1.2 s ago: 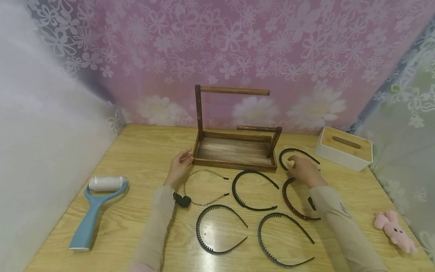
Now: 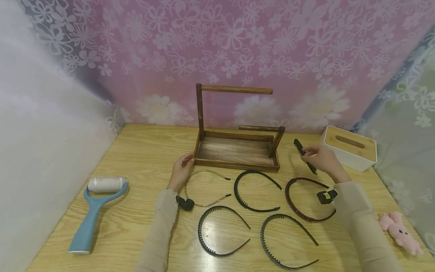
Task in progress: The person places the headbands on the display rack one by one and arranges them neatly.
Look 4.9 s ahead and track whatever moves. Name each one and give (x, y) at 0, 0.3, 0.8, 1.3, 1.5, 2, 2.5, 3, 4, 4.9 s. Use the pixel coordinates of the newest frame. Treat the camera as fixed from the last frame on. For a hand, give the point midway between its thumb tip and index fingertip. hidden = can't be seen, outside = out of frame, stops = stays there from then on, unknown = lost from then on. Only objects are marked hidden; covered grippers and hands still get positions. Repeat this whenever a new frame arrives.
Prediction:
black toothed headband: (301, 150) (305, 147) (313, 127) (300, 96) (284, 88) (248, 89) (218, 95) (204, 98) stops
right hand: (304, 153) (309, 147) (317, 130) (303, 98) (287, 91) (251, 91) (222, 96) (208, 98) (237, 140) (298, 186)

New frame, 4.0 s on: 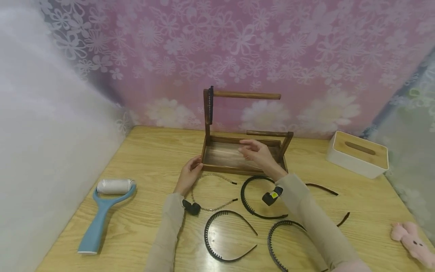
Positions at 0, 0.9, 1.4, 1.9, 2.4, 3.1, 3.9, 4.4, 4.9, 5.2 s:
dark red toothed headband: (316, 186) (316, 186) (316, 186) (294, 195) (294, 185) (310, 168) (294, 124) (283, 109) (253, 108) (236, 108)
right hand: (244, 145) (306, 195) (307, 216) (307, 213) (304, 202) (317, 169) (301, 124) (287, 104) (258, 102) (241, 103)

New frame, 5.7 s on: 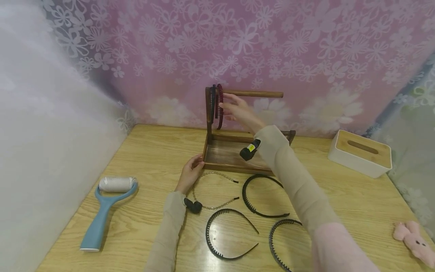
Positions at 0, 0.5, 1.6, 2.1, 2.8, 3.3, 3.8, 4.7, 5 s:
black toothed headband: (244, 190) (244, 190) (244, 190) (244, 190) (251, 183) (263, 176) (275, 169) (305, 141) (301, 124)
right hand: (225, 99) (226, 110) (247, 191) (254, 207) (267, 196) (274, 178) (286, 170) (314, 141) (307, 126)

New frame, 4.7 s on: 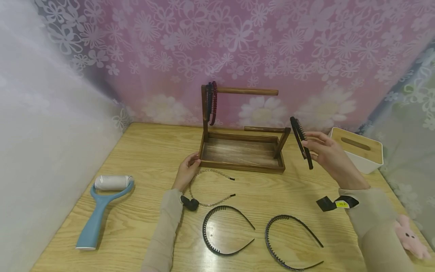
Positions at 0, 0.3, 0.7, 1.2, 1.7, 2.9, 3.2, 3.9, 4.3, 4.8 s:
black toothed headband: (300, 138) (296, 121) (285, 99) (250, 98) (225, 103) (220, 104) stops
thin gold headband: (190, 186) (190, 186) (190, 186) (190, 186) (190, 186) (190, 186) (190, 186) (190, 186) (190, 186) (204, 184)
right hand: (308, 138) (302, 123) (288, 100) (255, 99) (232, 104) (230, 124) (230, 144) (211, 191) (207, 204) (220, 202)

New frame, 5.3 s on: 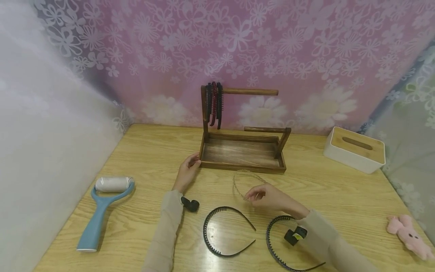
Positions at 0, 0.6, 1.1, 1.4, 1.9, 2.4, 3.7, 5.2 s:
thin gold headband: (235, 180) (282, 167) (302, 146) (297, 129) (281, 106) (269, 100) (237, 99) (228, 103)
right hand: (252, 201) (291, 180) (306, 154) (302, 138) (285, 115) (267, 108) (241, 100) (242, 141)

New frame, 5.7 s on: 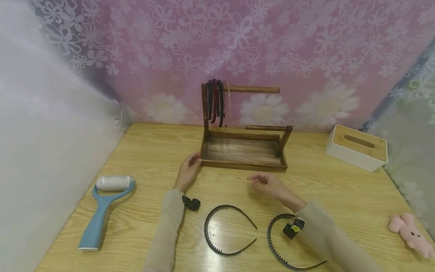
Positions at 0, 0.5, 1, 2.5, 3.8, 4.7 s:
dark gray toothed headband: (206, 228) (206, 228) (206, 228) (254, 184) (304, 103) (250, 98)
right hand: (253, 182) (231, 233) (221, 247) (259, 184) (308, 111) (255, 100)

